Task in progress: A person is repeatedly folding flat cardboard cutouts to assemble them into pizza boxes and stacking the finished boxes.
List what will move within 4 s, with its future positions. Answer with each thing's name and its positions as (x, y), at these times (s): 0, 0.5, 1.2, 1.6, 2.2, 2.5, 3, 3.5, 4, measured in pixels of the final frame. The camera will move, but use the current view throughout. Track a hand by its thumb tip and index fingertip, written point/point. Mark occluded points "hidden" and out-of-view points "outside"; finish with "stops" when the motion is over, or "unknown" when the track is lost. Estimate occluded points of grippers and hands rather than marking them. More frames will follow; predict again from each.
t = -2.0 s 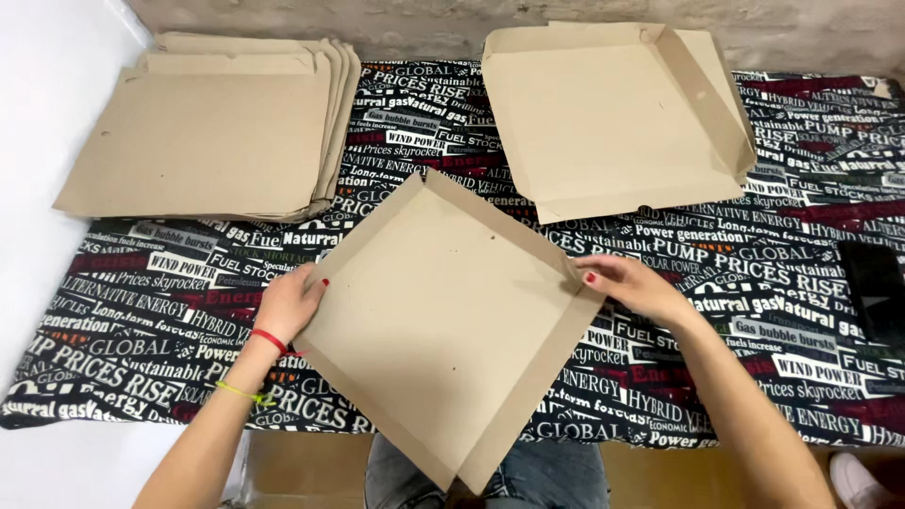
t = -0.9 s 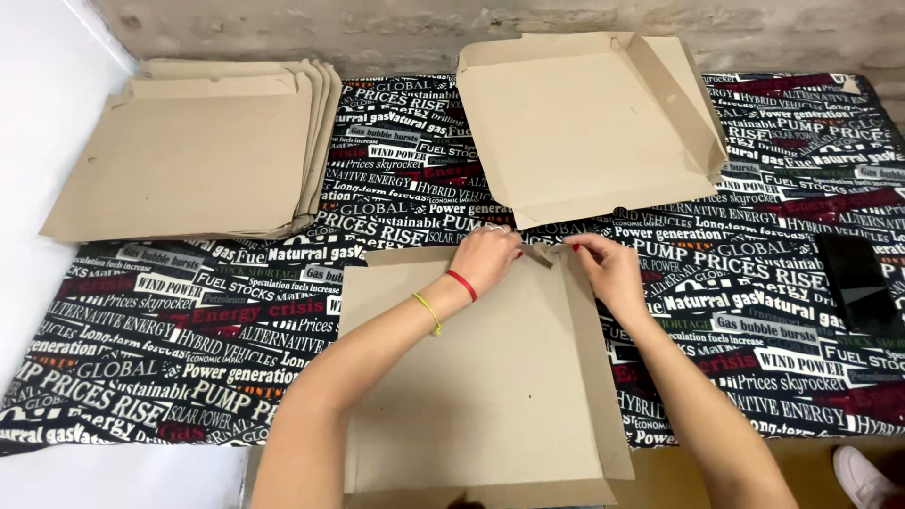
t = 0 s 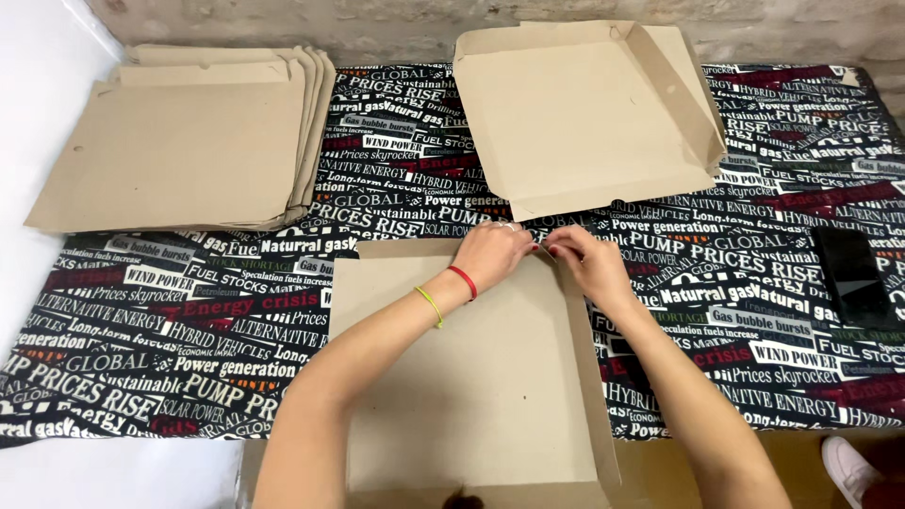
cardboard pizza box base: (467, 368) (466, 370) (480, 378) (480, 376) (416, 340) (417, 312) (437, 308) (434, 319) (417, 369)
left hand: (534, 244)/(528, 246) (528, 250)/(520, 243) (522, 247)/(521, 242) (520, 245)/(523, 230) (352, 218)/(350, 210) (326, 220)/(322, 211) (337, 309)/(323, 280) (322, 314)/(298, 270) (420, 466)/(432, 386)
right hand: (556, 247)/(546, 236) (552, 248)/(552, 245) (560, 246)/(558, 244) (557, 241)/(563, 234) (570, 278)/(555, 268) (556, 277)/(555, 243) (565, 357)/(559, 318) (608, 255)/(620, 214) (593, 235)/(609, 180)

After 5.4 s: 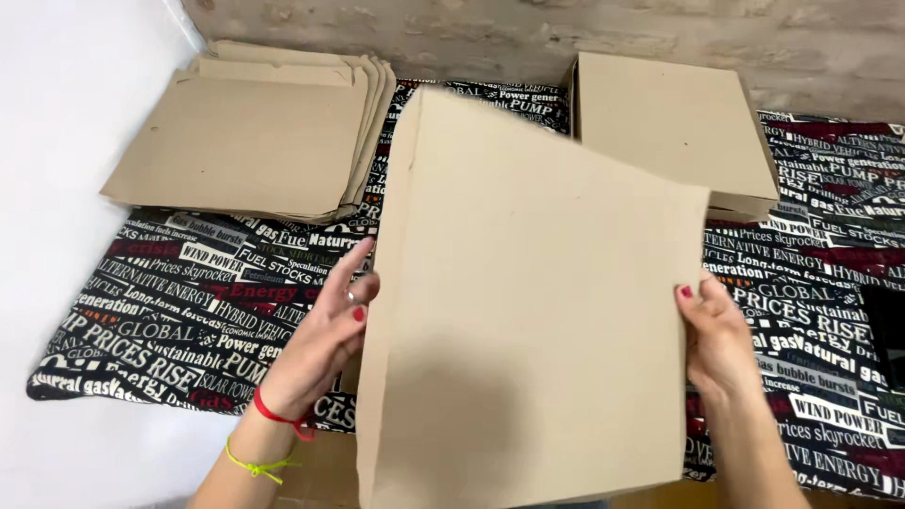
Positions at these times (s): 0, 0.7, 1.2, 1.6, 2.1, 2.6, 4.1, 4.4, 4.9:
cardboard pizza box lid: (530, 318) (499, 360) (505, 298) (590, 168) (645, 212) (667, 212) (674, 242) (671, 247) (671, 256)
left hand: (363, 308)/(365, 248) (374, 361)/(374, 316) (392, 294)/(374, 246) (300, 196)/(302, 90) (420, 203)/(419, 201) (483, 189)/(467, 164) (511, 258)/(515, 267) (527, 280)/(520, 289) (532, 274)/(531, 284)
right hand: (684, 285)/(679, 263) (661, 301)/(632, 276) (609, 298)/(642, 241) (731, 247)/(804, 191) (737, 231)/(798, 203) (857, 220)/(823, 222) (614, 233)/(615, 244) (596, 255)/(604, 263) (625, 247)/(624, 258)

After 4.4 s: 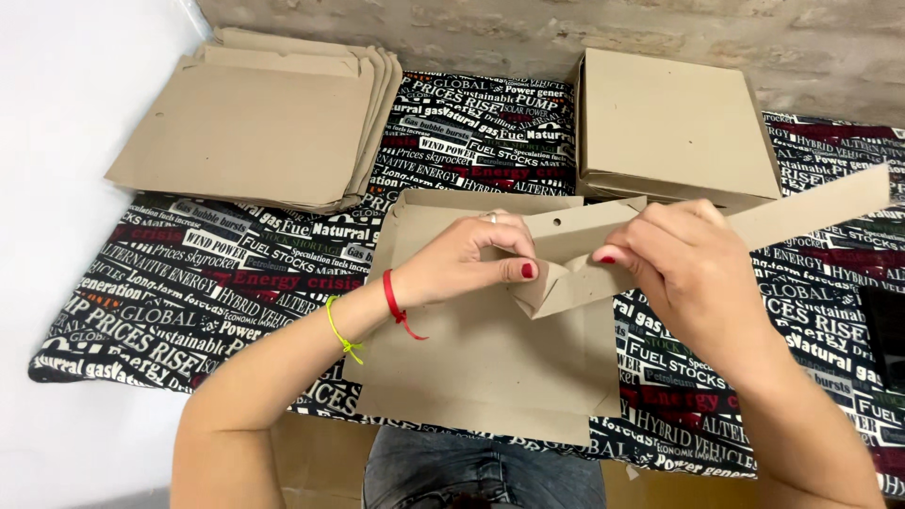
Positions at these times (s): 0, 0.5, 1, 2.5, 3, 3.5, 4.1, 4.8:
cardboard pizza box base: (484, 336) (484, 336) (484, 336) (484, 336) (484, 336) (489, 315) (410, 320) (482, 416)
cardboard pizza box lid: (679, 240) (678, 251) (674, 251) (603, 182) (615, 150) (853, 272) (534, 315) (514, 296)
left hand: (535, 268)/(528, 278) (541, 262)/(540, 273) (532, 269)/(535, 263) (424, 126)/(435, 137) (385, 35)/(429, 16) (394, 230)/(378, 206) (397, 243)/(411, 233) (445, 260)/(427, 240)
right hand: (605, 245)/(613, 254) (635, 238)/(633, 249) (603, 243)/(608, 253) (682, 235)/(714, 190) (735, 193)/(730, 180) (747, 271)/(736, 252) (629, 292)/(632, 281) (617, 282)/(616, 280)

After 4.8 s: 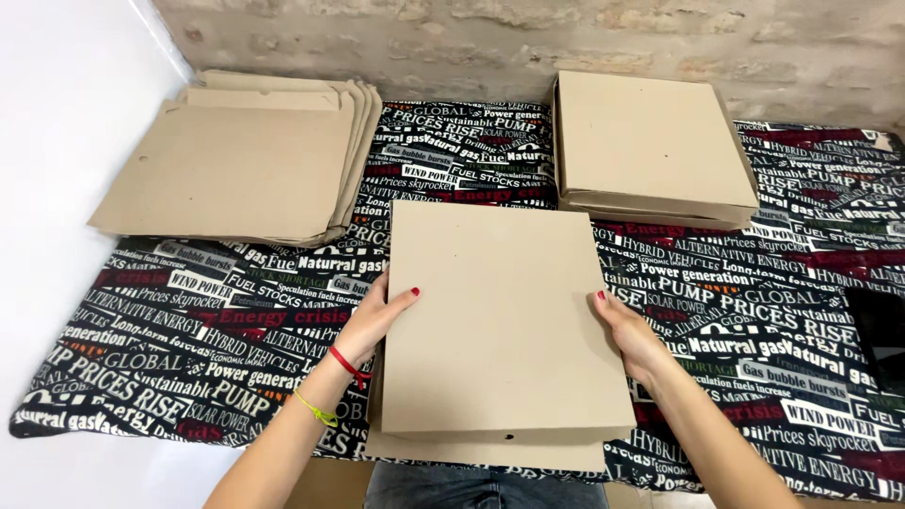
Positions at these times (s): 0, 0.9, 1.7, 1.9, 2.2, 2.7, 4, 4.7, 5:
cardboard pizza box base: (474, 447) (457, 463) (463, 477) (463, 480) (451, 475) hidden hidden hidden hidden
cardboard pizza box lid: (502, 318) (492, 325) (484, 335) (491, 335) (493, 330) (492, 334) (477, 338) (485, 337) (493, 335)
left hand: (427, 287)/(411, 267) (432, 259)/(413, 254) (398, 266)/(388, 284) (405, 266)/(393, 277) (384, 269)/(384, 284) (357, 414)/(380, 376) (355, 391)/(343, 356) (387, 390)/(374, 339) (383, 369)/(378, 335)
right hand: (605, 297)/(605, 294) (592, 313)/(586, 282) (582, 309)/(576, 284) (590, 298)/(584, 280) (599, 293)/(590, 279) (602, 297)/(593, 284) (573, 309)/(583, 273) (578, 319)/(570, 293) (598, 312)/(607, 303)

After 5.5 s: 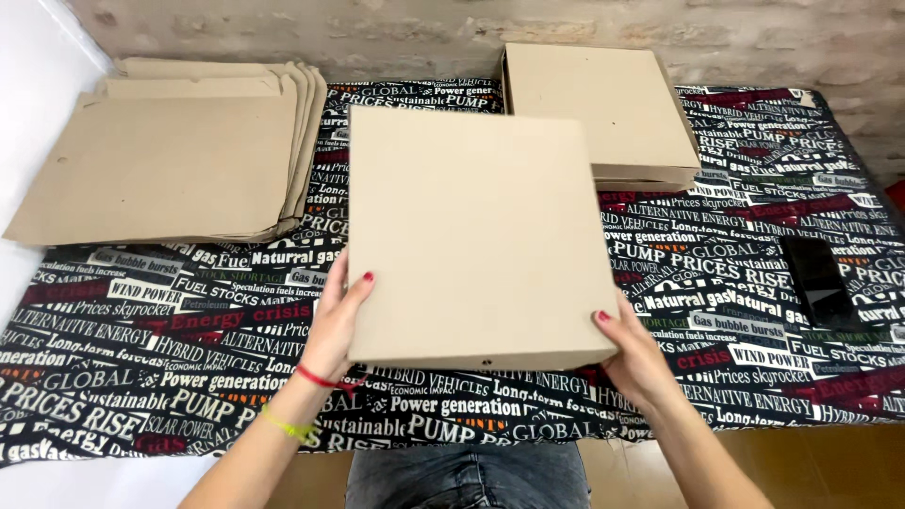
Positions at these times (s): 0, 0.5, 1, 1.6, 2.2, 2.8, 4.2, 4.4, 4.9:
cardboard pizza box lid: (474, 233) (583, 108) (589, 89) stops
cardboard pizza box cutout: (158, 161) (158, 161) (158, 161) (158, 161) (157, 168) (134, 167) (428, 345) (442, 343) (411, 345)
left hand: (376, 272)/(359, 244) (523, 176)/(484, 126) (521, 164)/(513, 127) (296, 178)/(308, 166) (296, 194)/(270, 193) (248, 172)/(248, 174) (343, 268)/(334, 247) (350, 254)/(355, 229) (410, 211)/(429, 199)
right hand: (597, 312)/(603, 281) (707, 143)/(689, 131) (658, 168)/(684, 130) (685, 255)/(711, 221) (615, 320)/(623, 285) (593, 337)/(589, 306) (588, 442)/(572, 435) (594, 313)/(584, 303) (547, 415)/(552, 429)

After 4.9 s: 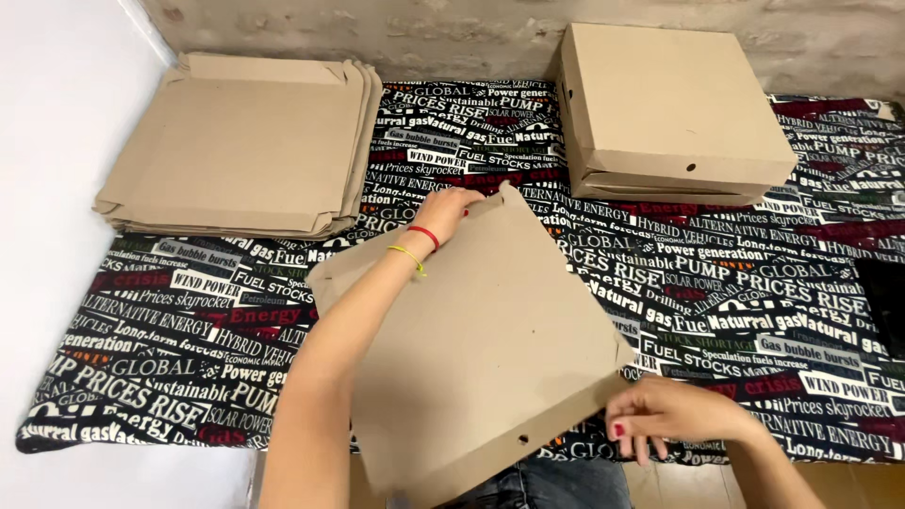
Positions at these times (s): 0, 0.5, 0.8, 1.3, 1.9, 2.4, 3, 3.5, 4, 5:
cardboard pizza box cutout: (467, 346) (478, 368) (475, 368) (473, 373) (480, 370) (478, 366) (483, 358) (483, 364) (487, 358) (493, 362)
left hand: (464, 211)/(484, 200) (531, 242)/(541, 237) (535, 243)/(534, 241) (535, 246)/(531, 244) (545, 236)/(548, 230) (548, 238)/(547, 234) (492, 233)/(497, 206) (495, 240)/(504, 230) (534, 234)/(533, 233) (539, 240)/(535, 243)
right hand: (611, 429)/(614, 443) (571, 247)/(571, 238) (563, 240)/(558, 236) (558, 240)/(551, 240) (562, 238)/(556, 238) (566, 237)/(569, 224) (588, 252)/(584, 246) (604, 343)/(602, 334) (586, 239)/(590, 228) (579, 237)/(571, 229)

